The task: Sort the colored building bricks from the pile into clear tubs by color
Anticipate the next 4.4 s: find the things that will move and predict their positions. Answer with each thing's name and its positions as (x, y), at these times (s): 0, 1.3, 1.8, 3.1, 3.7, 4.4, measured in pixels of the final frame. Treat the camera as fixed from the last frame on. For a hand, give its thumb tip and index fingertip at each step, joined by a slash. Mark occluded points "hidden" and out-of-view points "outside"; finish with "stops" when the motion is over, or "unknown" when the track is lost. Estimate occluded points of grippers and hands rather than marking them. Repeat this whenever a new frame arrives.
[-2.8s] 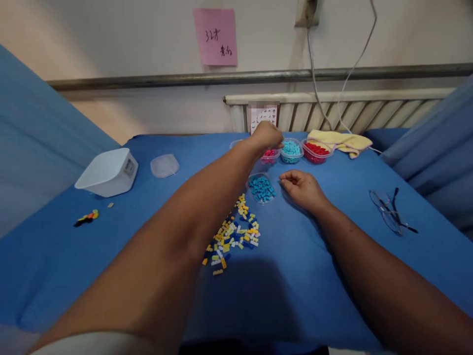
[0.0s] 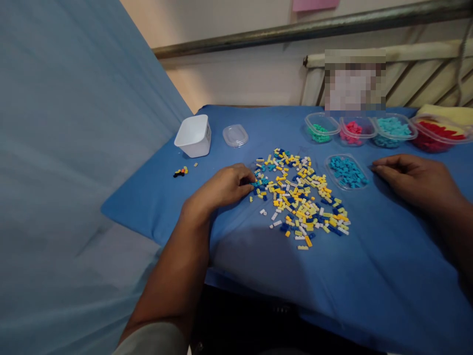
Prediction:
small teal brick: (255, 184) (335, 160) hidden hidden hidden hidden
left hand: (252, 187)/(255, 185) (328, 165)/(331, 164) (338, 159)/(347, 155) (254, 185)/(256, 185) (261, 179)/(268, 183) (252, 179)/(261, 179)
right hand: (377, 169)/(372, 167) (370, 164)/(363, 161) (368, 163)/(363, 160) (369, 167)/(364, 162) stops

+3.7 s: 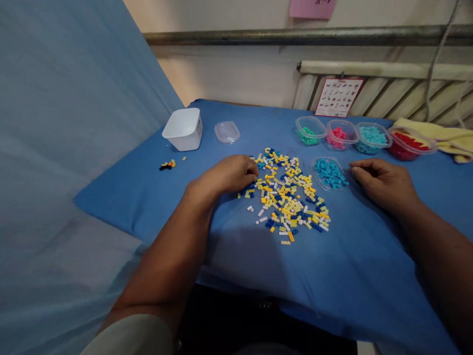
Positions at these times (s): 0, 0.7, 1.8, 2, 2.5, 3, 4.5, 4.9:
small teal brick: (256, 177) (248, 176) (293, 163) (326, 159) hidden hidden hidden hidden
small teal brick: hidden hidden hidden hidden hidden (251, 175) (298, 170) (320, 163)
left hand: (249, 178)/(256, 182) (241, 177)/(250, 178) (289, 169)/(295, 166) (317, 162)/(327, 162) (266, 154)/(270, 154) (241, 173)/(247, 174) (291, 172)/(298, 171) (312, 166)/(321, 165)

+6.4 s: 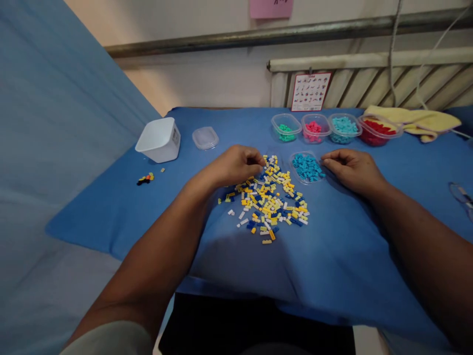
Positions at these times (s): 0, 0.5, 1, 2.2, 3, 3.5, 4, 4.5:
left hand: (259, 170)/(264, 169) (300, 149)/(303, 149) (235, 166)/(241, 165) (239, 172)/(246, 172) (285, 166)/(287, 165) (296, 161)/(298, 162) (298, 167)/(304, 166) (245, 154)/(249, 155)

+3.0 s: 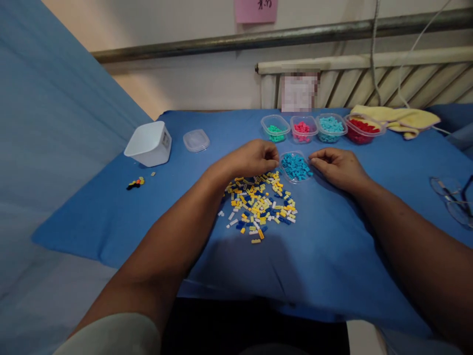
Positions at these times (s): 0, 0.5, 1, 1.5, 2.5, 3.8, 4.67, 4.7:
left hand: (274, 167)/(276, 166) (285, 162)/(287, 163) (287, 167)/(293, 166) (236, 157)/(240, 158) (246, 166)/(253, 165) (218, 173)/(224, 171) (221, 179)/(228, 171) (221, 179)/(228, 171)

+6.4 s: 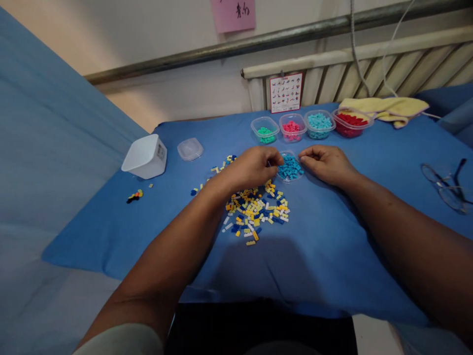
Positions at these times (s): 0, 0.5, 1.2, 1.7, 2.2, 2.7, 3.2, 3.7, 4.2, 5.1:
left hand: (273, 170)/(281, 168) (260, 181)/(266, 181) (291, 169)/(296, 169) (225, 143)/(228, 141) (227, 164)/(231, 164) (252, 165)/(259, 158) (249, 147)/(255, 145) (232, 162)/(240, 163) (234, 160)/(239, 156) (280, 159)/(286, 160)

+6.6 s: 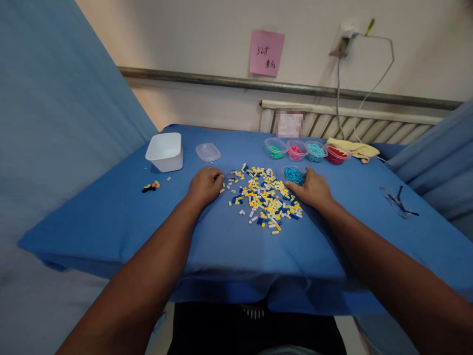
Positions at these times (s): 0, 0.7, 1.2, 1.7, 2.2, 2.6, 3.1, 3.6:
shallow clear tub of teal-blue bricks: (294, 176) (337, 172) (341, 174) stops
left hand: (222, 176)/(223, 179) (221, 176)/(222, 179) (223, 178)/(226, 178) (232, 179)/(229, 177) (246, 189)/(244, 177) (216, 163)/(234, 164) (215, 158)/(230, 159) (229, 165)/(230, 164)
right hand: (287, 182)/(304, 171) (331, 176)/(349, 171) (337, 201)/(342, 193) (349, 237)/(345, 227) (360, 241)/(352, 238) (360, 242)/(355, 241) (360, 241)/(353, 239) (357, 241)/(350, 239)

